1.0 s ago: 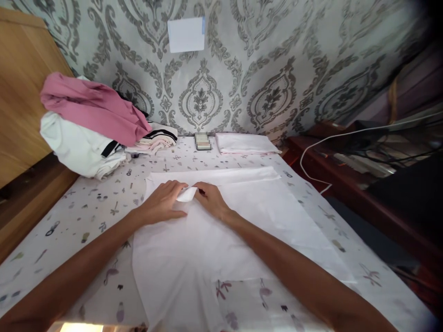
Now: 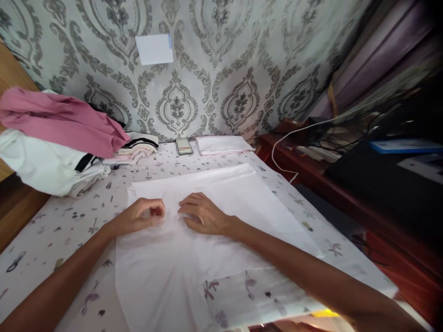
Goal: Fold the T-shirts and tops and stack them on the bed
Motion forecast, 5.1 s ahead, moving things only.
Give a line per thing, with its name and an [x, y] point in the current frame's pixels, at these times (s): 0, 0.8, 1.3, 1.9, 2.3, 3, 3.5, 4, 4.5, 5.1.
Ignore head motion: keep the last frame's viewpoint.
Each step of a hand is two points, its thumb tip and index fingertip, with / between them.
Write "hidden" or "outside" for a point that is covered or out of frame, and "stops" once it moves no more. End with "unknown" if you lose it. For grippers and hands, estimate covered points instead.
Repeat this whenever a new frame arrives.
white T-shirt: [208, 238] [207, 223] [207, 224] [213, 221] [207, 230] [207, 230] [205, 239] [206, 231] stops
left hand: [165, 219]/[160, 221] [184, 190]/[188, 191] [184, 189]/[188, 187] [193, 197]/[197, 187] [195, 197]/[197, 181] [152, 194]/[147, 181] [151, 219]/[168, 206] [158, 196]/[149, 207] [154, 189]/[148, 194] [153, 202]/[151, 187]
right hand: [184, 219]/[179, 218] [256, 174]/[254, 172] [261, 174]/[258, 169] [230, 169]/[228, 162] [222, 175]/[219, 166] [173, 221]/[164, 208] [189, 216]/[172, 209] [186, 214]/[174, 190] [181, 183]/[178, 176] [176, 187]/[179, 175]

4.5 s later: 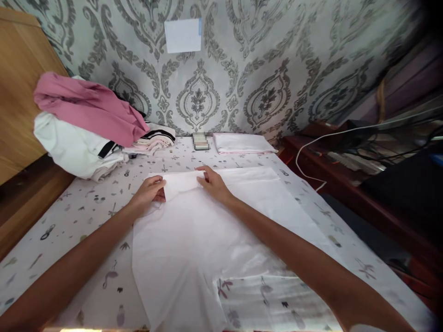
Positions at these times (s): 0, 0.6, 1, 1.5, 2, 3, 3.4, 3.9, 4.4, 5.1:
left hand: [173, 181]/[165, 185] [171, 194]/[168, 179] [164, 195]/[169, 170] [168, 196]/[175, 177] [167, 203]/[175, 192] [164, 186]/[172, 183] [171, 200]/[176, 203] [166, 207]/[187, 204] [179, 204]/[181, 208] [188, 207]/[183, 183]
right hand: [199, 178]/[196, 171] [193, 182]/[196, 170] [204, 190]/[195, 173] [204, 192]/[197, 186] [201, 203]/[195, 205] [188, 201]/[183, 195] [190, 202]/[183, 196] [211, 193]/[206, 194] [216, 194]/[207, 197] [186, 211]/[190, 186]

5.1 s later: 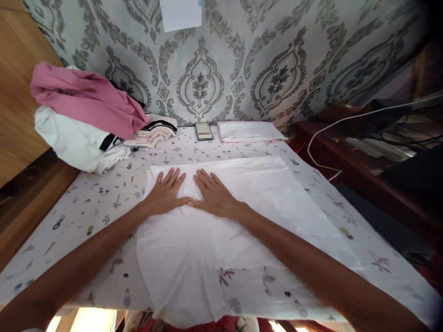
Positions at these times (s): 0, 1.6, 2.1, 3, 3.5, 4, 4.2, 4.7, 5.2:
white T-shirt: [221, 224] [221, 195] [216, 193] [216, 190] [223, 188] [220, 192] [218, 198] [219, 200] [231, 191]
left hand: [190, 199]/[185, 175] [173, 189]/[169, 192] [179, 185]/[172, 177] [168, 182]/[167, 172] [232, 228]/[240, 209] [169, 169]/[167, 168] [169, 173]/[164, 175] [171, 167]/[168, 167] [153, 193]/[136, 199]
right hand: [188, 203]/[193, 177] [334, 203]/[336, 209] [313, 195]/[310, 186] [314, 197]/[306, 184] [271, 217]/[262, 194] [234, 187]/[230, 189] [201, 176]/[208, 183] [209, 173]/[210, 177] [198, 179]/[194, 176]

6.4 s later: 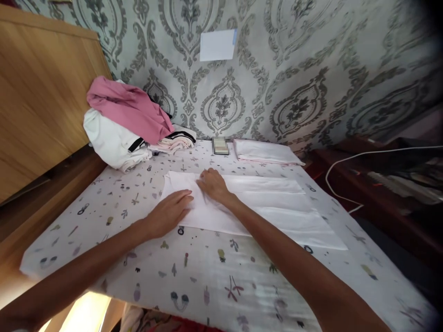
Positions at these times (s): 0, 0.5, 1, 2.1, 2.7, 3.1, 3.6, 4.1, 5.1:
white T-shirt: [242, 200] [244, 201] [238, 212] [232, 203] [233, 207] [239, 214] [238, 213] [235, 198] [237, 212]
left hand: [187, 209]/[192, 202] [189, 214]/[194, 201] [209, 201]/[211, 191] [211, 205]/[212, 189] [299, 198]/[301, 194] [302, 189]/[300, 193] [308, 200]/[306, 197] [309, 212]/[307, 196] [303, 191]/[300, 190]
right hand: [199, 180]/[199, 179] [204, 177]/[202, 174] [211, 187]/[209, 173] [303, 207]/[302, 193] [316, 207]/[311, 199] [329, 212]/[314, 204] [317, 217]/[315, 214] [314, 207]/[306, 193] [337, 234]/[337, 229]

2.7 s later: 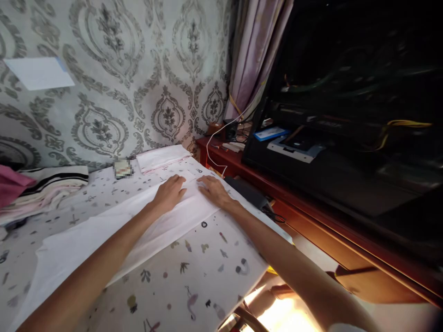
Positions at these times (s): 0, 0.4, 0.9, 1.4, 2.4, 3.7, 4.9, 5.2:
white T-shirt: [138, 231] [150, 231] [148, 232] [143, 218] [147, 231] [149, 229] [145, 211] [148, 211]
left hand: [183, 189]/[185, 184] [188, 179]/[190, 182] [194, 185]/[194, 182] [196, 193]/[194, 181] [191, 179]/[189, 179] [145, 209]/[145, 212] [200, 191]/[200, 191] [199, 190]/[198, 190]
right hand: [200, 187]/[196, 182] [207, 186]/[199, 185] [203, 194]/[202, 192] [196, 188]/[191, 180] [214, 199]/[214, 195] [201, 180]/[195, 182] [207, 179]/[203, 184] [213, 199]/[210, 194]

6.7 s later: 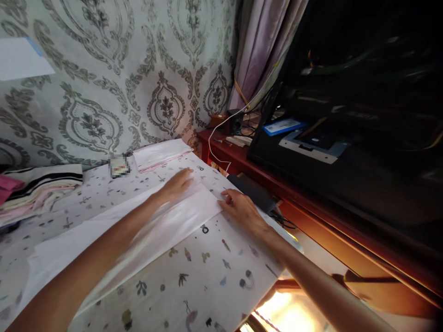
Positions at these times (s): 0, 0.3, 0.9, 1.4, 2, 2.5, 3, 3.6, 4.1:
white T-shirt: [142, 235] [142, 231] [122, 241] [108, 256] [102, 254] [112, 256] [93, 249] [95, 252] [90, 253]
left hand: [191, 181]/[194, 173] [187, 177]/[194, 174] [154, 180]/[159, 181] [129, 198]/[133, 202] [115, 207]/[125, 209] [159, 206]/[165, 192] [153, 235]/[156, 224] [147, 252]/[147, 259] [139, 268]/[144, 271]
right hand: [220, 202]/[219, 196] [218, 205]/[223, 207] [186, 215]/[180, 204] [153, 249]/[137, 241] [139, 265]/[127, 257] [141, 253]/[142, 228] [182, 256]/[175, 247] [173, 268]/[167, 249] [181, 266]/[185, 249]

